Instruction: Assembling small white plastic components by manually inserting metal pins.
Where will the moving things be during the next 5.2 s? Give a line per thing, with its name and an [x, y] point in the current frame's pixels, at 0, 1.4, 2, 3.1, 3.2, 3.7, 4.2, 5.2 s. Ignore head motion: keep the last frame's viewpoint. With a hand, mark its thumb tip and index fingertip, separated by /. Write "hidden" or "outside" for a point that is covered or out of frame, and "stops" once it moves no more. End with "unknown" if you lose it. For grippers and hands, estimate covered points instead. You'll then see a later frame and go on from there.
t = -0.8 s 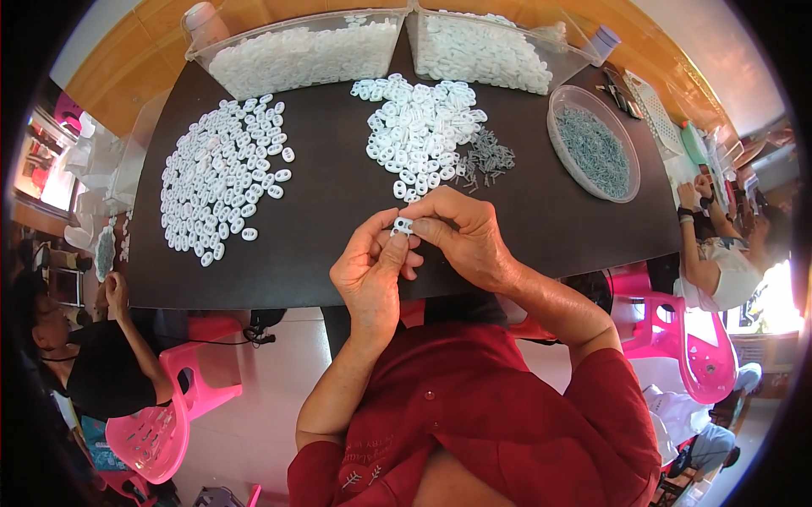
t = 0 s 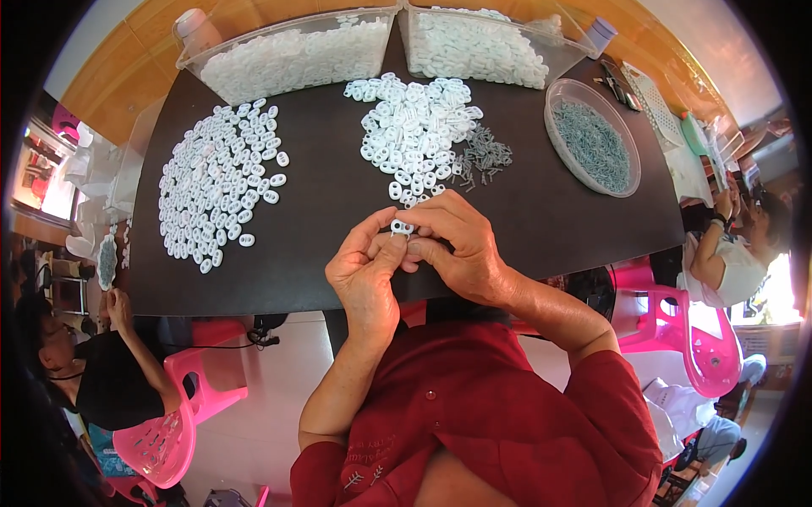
small white oval plastic component: [401, 227] [406, 228] [407, 229] [402, 236] [402, 236] [399, 234] [399, 245] [446, 154]
left hand: [400, 235]/[395, 211] [395, 229]/[402, 215] [401, 229]/[401, 212] [389, 236]/[389, 221] [390, 237]/[390, 221] [385, 240]/[390, 221] [387, 255]/[391, 234] [383, 245]/[384, 214]
right hand: [416, 240]/[404, 215] [417, 236]/[411, 214] [417, 240]/[414, 216] [406, 248]/[406, 219] [406, 251]/[409, 222] [404, 243]/[408, 222] [402, 249]/[407, 229] [462, 154]/[460, 143]

